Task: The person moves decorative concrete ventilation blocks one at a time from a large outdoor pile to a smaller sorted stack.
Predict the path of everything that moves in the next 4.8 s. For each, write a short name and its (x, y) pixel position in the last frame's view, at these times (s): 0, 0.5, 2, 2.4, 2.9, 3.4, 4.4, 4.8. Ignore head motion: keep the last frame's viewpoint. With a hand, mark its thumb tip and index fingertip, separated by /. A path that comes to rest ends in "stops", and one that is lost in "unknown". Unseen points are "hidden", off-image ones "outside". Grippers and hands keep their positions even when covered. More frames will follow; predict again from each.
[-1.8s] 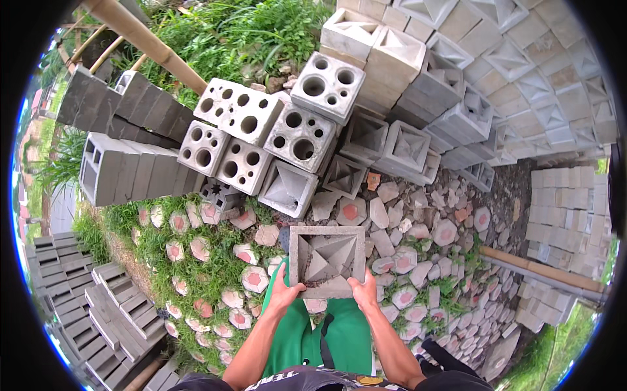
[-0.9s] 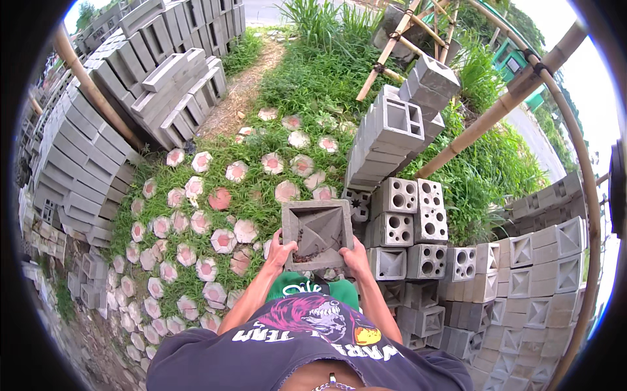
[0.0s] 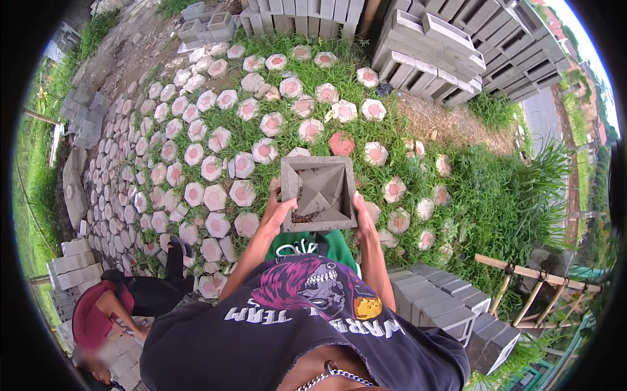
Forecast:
dark gray pyramid-pattern concrete block: (318, 193) (302, 125) (220, 26) (193, 24) (182, 23) (177, 14) (190, 26) (195, 37)
left hand: (294, 204)/(290, 190) (281, 138)/(274, 133) (211, 32)/(208, 41) (184, 31)/(181, 40) (173, 29)/(172, 38) (167, 17)/(166, 25) (182, 26)/(182, 31) (186, 39)/(188, 43)
right hand: (355, 193)/(350, 191) (326, 119)/(328, 117) (234, 14)/(236, 19) (205, 13)/(208, 16) (190, 12)/(196, 16) (185, 6)/(190, 10) (194, 22)/(199, 26) (198, 35)/(204, 36)

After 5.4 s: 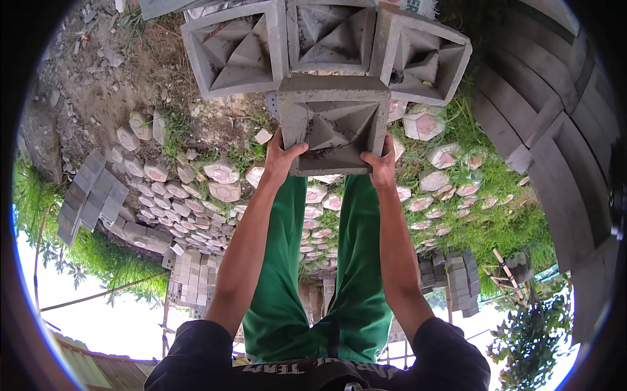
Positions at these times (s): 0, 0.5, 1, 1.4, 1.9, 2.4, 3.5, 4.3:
dark gray pyramid-pattern concrete block: (333, 129) (334, 125) (331, 94) (332, 94) (331, 86) (331, 59) (337, 40) (337, 40)
left hand: (305, 147)/(294, 126) (306, 139)/(294, 125) (303, 109)/(298, 106) (269, 110)/(290, 100) (280, 105)/(296, 90) (275, 88)/(290, 67) (329, 136)/(342, 137) (470, 380)/(420, 383)
right hand: (363, 155)/(373, 129) (362, 150)/(368, 128) (360, 120)/(370, 103) (357, 117)/(367, 100) (386, 111)/(365, 99) (379, 93)/(368, 76) (383, 170)/(372, 155) (434, 347)/(422, 342)

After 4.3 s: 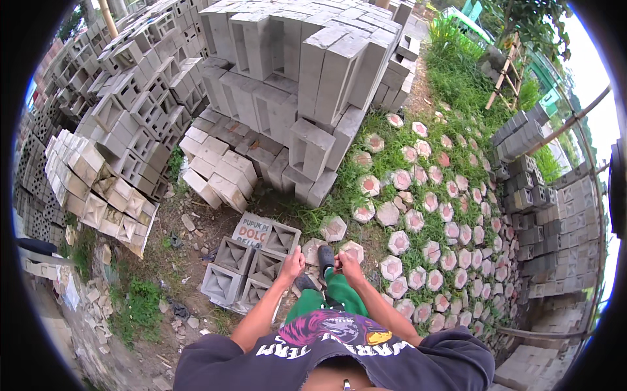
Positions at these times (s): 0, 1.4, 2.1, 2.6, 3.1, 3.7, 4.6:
left hand: (296, 247)/(299, 266) (454, 183)/(451, 191) (490, 163)/(486, 174) (518, 163)/(514, 174) (531, 177)/(528, 183) (540, 187)/(536, 188) (545, 203)/(542, 204)
right hand: (340, 252)/(335, 259) (461, 213)/(456, 214) (495, 198)/(486, 196) (523, 188)/(514, 185) (531, 199)/(527, 198) (541, 202)/(538, 201) (543, 221)/(541, 221)

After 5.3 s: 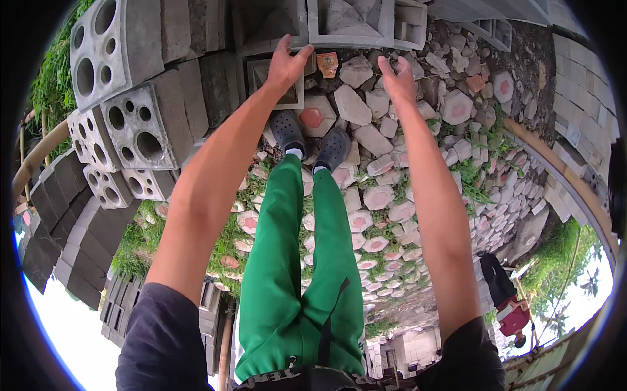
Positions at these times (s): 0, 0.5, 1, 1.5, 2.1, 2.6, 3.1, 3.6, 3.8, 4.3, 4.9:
light gray pyramid-pattern concrete block: (351, 16) (350, 22) (358, 77) (336, 232) (273, 328) (250, 358) (259, 358) (257, 357) (261, 359) (289, 365) (312, 365)
left hand: (315, 47)/(290, 36) (327, 22)/(314, 22) (325, 102)/(312, 76) (322, 256)/(291, 228) (293, 339)/(265, 320) (272, 366)/(263, 357) (274, 361)/(278, 354) (265, 362)/(275, 356) (268, 362)/(278, 357) (296, 366)/(304, 362) (317, 364)/(325, 360)
right hand: (383, 58)/(403, 58) (379, 23)/(395, 24) (383, 104)/(390, 89) (367, 235)/(370, 214) (299, 330)/(285, 287) (245, 353)/(236, 341) (244, 354)/(243, 347) (241, 354)/(243, 347) (246, 356)/(249, 350) (276, 362)/(277, 357) (301, 364)/(303, 359)

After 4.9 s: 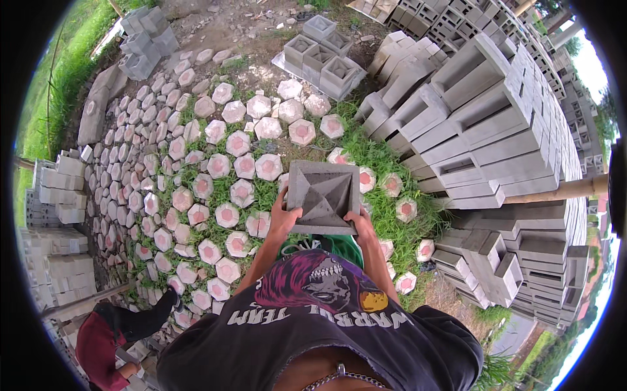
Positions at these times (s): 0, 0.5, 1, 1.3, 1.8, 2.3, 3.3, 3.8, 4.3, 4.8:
light gray pyramid-pattern concrete block: (323, 196) (339, 97) (327, 40) (319, 25) (328, 16) (334, 37) (340, 36) stops
left hand: (300, 211)/(288, 186) (320, 117)/(305, 103) (311, 54)/(301, 51) (303, 39)/(296, 36) (310, 26)/(308, 28) (317, 45)/(311, 45) (332, 39)/(329, 36) stops
right hand: (347, 217)/(347, 203) (364, 121)/(360, 115) (346, 63)/(346, 63) (337, 47)/(337, 48) (337, 35)/(340, 38) (338, 54)/(344, 61) (347, 50)/(349, 51) stops

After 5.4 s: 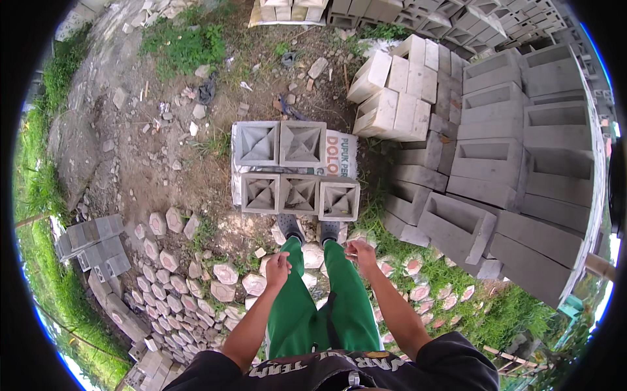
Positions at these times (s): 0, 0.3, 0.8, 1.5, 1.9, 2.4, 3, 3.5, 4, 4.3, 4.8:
left hand: (283, 253)/(289, 254) (293, 238)/(306, 238) (316, 261)/(300, 273) (418, 339)/(416, 335) (420, 372)/(423, 366) (452, 371)/(450, 365) (447, 379)/(442, 377) outside outside outside outside
right hand: (355, 240)/(350, 246) (365, 244)/(359, 261) (352, 289)/(349, 291) (403, 360)/(391, 359) (411, 374)/(406, 373) (431, 374)/(427, 371) (428, 385)/(427, 382) outside outside outside outside

